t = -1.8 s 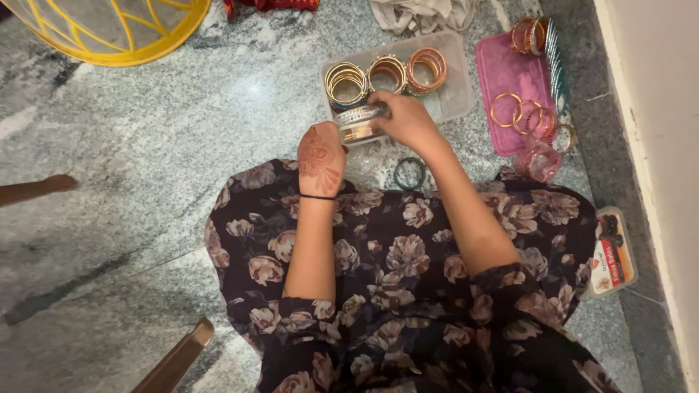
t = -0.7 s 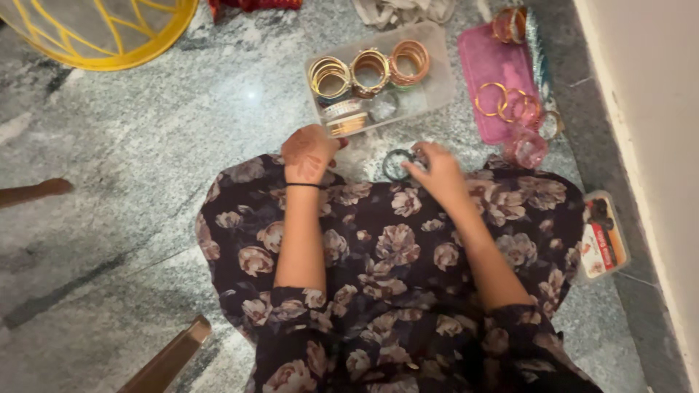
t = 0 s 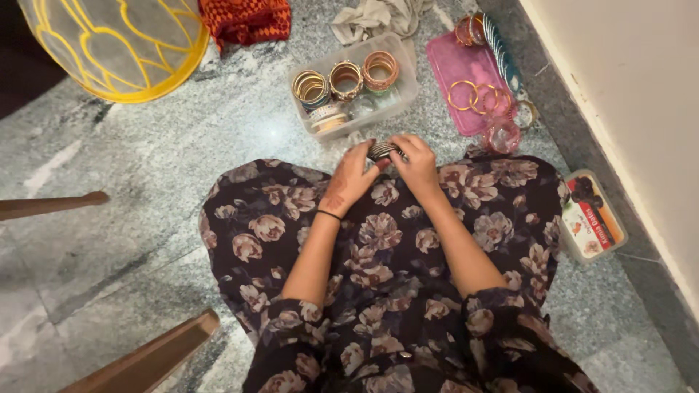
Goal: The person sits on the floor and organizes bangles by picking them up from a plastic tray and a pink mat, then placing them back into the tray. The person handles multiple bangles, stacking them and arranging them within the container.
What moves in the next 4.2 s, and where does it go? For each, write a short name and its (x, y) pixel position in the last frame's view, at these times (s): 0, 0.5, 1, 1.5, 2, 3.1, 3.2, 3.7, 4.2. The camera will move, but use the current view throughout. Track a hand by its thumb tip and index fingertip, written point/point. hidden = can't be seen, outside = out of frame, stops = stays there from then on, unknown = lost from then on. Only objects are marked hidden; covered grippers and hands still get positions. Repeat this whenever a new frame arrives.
dark green and gold bangle stack: (383, 151) (388, 156) (389, 152) (391, 150) (393, 148) (388, 153) (392, 155) (385, 166) (406, 149)
left hand: (386, 162)/(372, 141) (388, 168)/(391, 159) (389, 169)/(387, 162) (390, 170)/(389, 166) (390, 170)/(389, 166) (363, 137)/(394, 152) (371, 142)/(397, 158) (381, 156)/(390, 165) (344, 154)/(343, 149)
right hand: (393, 152)/(392, 139) (401, 160)/(407, 135) (402, 160)/(399, 154) (395, 163)/(396, 157) (396, 162)/(397, 156) (391, 160)/(400, 140) (381, 169)/(399, 139) (370, 186)/(375, 153) (393, 159)/(400, 135)

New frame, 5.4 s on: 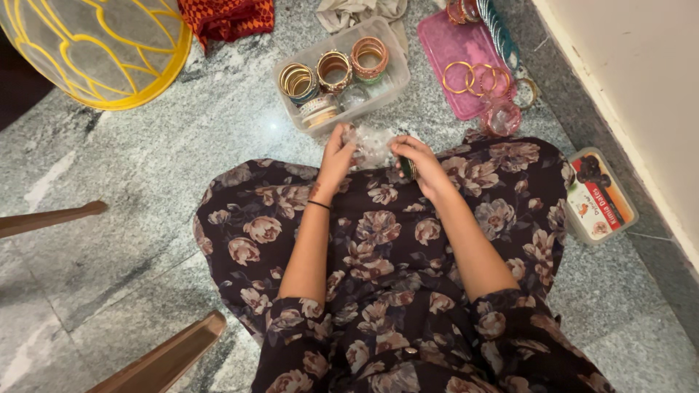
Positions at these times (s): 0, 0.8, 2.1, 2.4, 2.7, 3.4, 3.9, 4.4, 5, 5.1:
dark green and gold bangle stack: (407, 166) (414, 151) (411, 154) (408, 154) (409, 152) (412, 150) (418, 147) (404, 164) (394, 171) (396, 173)
small clear plastic bag: (371, 145) (368, 134) (376, 144) (377, 148) (376, 150) (380, 158) (380, 146) (374, 146) stops
left hand: (355, 140)/(357, 129) (338, 125)/(346, 125) (360, 153)/(370, 134) (370, 152)/(375, 147) (366, 137)/(385, 147) (382, 149)/(372, 154) (363, 128)/(354, 149) (363, 131)/(371, 138) (360, 128)/(368, 135) (357, 127)/(366, 135)
right hand: (394, 145)/(392, 146) (397, 151)/(399, 142) (393, 153)/(391, 135) (394, 156)/(388, 136) (393, 159)/(388, 132) (389, 156)/(391, 150) (403, 139)/(407, 139) (408, 134)/(393, 133) (414, 131)/(383, 133) (419, 128)/(379, 128)

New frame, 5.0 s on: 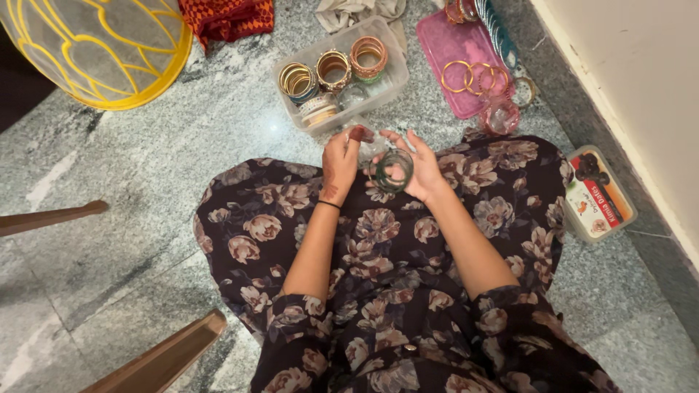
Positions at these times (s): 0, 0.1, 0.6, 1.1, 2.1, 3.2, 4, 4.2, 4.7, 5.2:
dark green and gold bangle stack: (393, 170) (395, 172) (401, 169) (403, 170) (410, 164) (425, 159) (405, 172) (395, 177) (403, 171) (413, 168)
small clear plastic bag: (372, 147) (370, 145) (381, 142) (380, 137) (382, 140) (380, 151) (358, 133) (360, 128) (376, 119) (368, 147)
left hand: (359, 127)/(367, 134) (356, 127)/(364, 134) (373, 139)/(379, 141) (376, 142)/(383, 143) (365, 131)/(372, 124) (359, 131)/(359, 124) (317, 127)/(305, 123) (319, 133)/(307, 127) (339, 134)/(334, 129) (343, 126)/(343, 120)
right hand: (413, 130)/(382, 133) (418, 127)/(377, 128) (403, 141)/(401, 142) (402, 143)/(399, 150) (404, 141)/(405, 138) (418, 135)/(420, 136) (389, 165)/(393, 156) (378, 178)/(371, 154) (396, 151)/(399, 146) (393, 168)/(387, 150)

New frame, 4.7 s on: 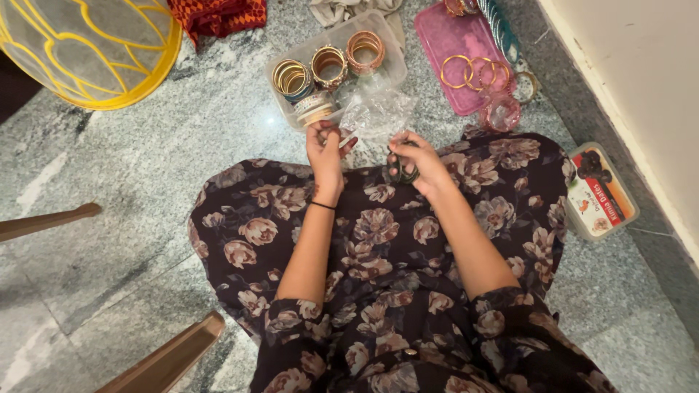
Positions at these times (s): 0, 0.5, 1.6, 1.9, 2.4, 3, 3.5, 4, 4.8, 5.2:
dark green and gold bangle stack: (402, 167) (412, 164) (402, 165) (407, 158) (403, 153) (390, 141) (395, 151) (407, 159) (398, 154) (398, 152)
small clear plastic bag: (374, 115) (365, 144) (366, 142) (333, 148) (371, 182) (334, 154) (341, 156) (365, 156) (378, 164) (378, 161)
left hand: (336, 131)/(331, 125) (340, 123)/(340, 116) (340, 121)/(346, 118) (309, 115)/(327, 119) (365, 132)/(388, 130) (323, 119)/(366, 108) (332, 122)/(385, 120) (340, 118)/(347, 114) (391, 181)/(389, 119) (388, 177)/(386, 122)
right hand: (395, 147)/(397, 142) (392, 165)/(385, 147) (406, 136)/(400, 141) (434, 132)/(409, 128) (439, 123)/(403, 125) (384, 168)/(391, 118) (384, 170)/(385, 134) (410, 172)/(394, 137) (401, 146)/(395, 130) (388, 162)/(390, 144)

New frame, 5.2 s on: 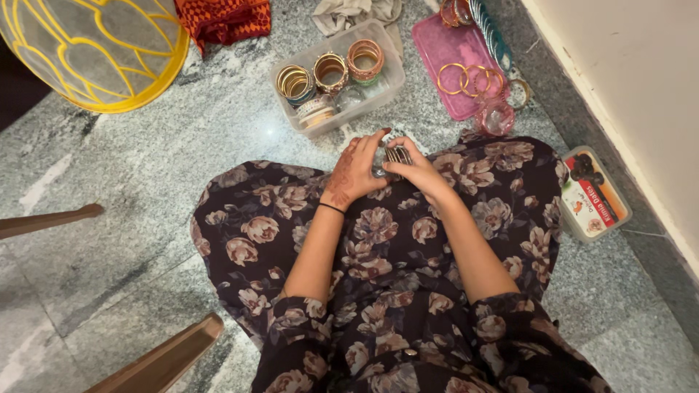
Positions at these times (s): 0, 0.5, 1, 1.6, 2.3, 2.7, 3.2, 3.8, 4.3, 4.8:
dark green and gold bangle stack: (398, 157) (396, 161) (392, 161) (395, 156) (390, 163) (382, 166) (380, 154) (371, 160) (367, 164) (390, 148)
small clear plastic bag: (378, 165) (381, 169) (381, 167) (381, 165) hidden hidden hidden hidden (356, 172) (361, 161)
left hand: (388, 181)/(386, 127) (392, 183)/(392, 131) (376, 165)/(389, 124) (376, 174)/(391, 129) (382, 187)/(388, 137) (388, 188)/(387, 147) (387, 171)/(382, 135) (366, 182)/(374, 138) (359, 192)/(362, 143) (366, 183)/(362, 139)
right hand: (388, 167)/(389, 149) (388, 167)/(389, 147) (386, 172)/(386, 145) (390, 170)/(387, 149) (376, 171)/(374, 152) (385, 170)/(374, 147) (374, 165)/(377, 142) (366, 169)/(361, 172) (362, 180)/(364, 174) (384, 164)/(380, 157)

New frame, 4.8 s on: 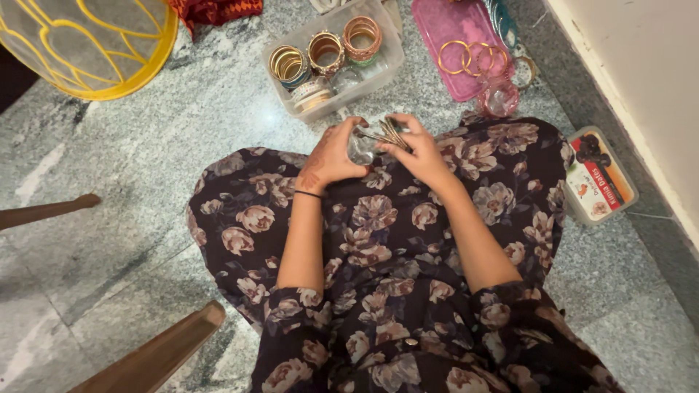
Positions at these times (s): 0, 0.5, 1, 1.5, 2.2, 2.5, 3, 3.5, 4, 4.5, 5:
dark green and gold bangle stack: (392, 133) (390, 144) (374, 162) (397, 131) (408, 129) (390, 145) (385, 150) (418, 116) (420, 121) (432, 116) (434, 113)
small clear plastic bag: (362, 147) (366, 150) (366, 156) (372, 128) (372, 130) (369, 141) (366, 138) (381, 133) (383, 122) (391, 131) (396, 131)
left hand: (366, 170)/(362, 124) (372, 173)/(370, 127) (380, 179)/(380, 135) (377, 137)/(369, 120) (369, 135)/(367, 120) (366, 138)/(368, 113) (370, 137)/(363, 125) (373, 135)/(373, 121) (371, 140)/(381, 116) (369, 150)/(377, 148) (371, 150)/(377, 120)
right hand: (386, 150)/(381, 142) (384, 163)/(393, 153) (372, 178)/(374, 177) (407, 128)/(387, 122) (390, 132)/(390, 131) (384, 157)/(378, 159) (373, 168)/(384, 162) (390, 134)/(404, 125) (402, 129)/(408, 128) (409, 125)/(422, 123) (422, 116)/(418, 114)

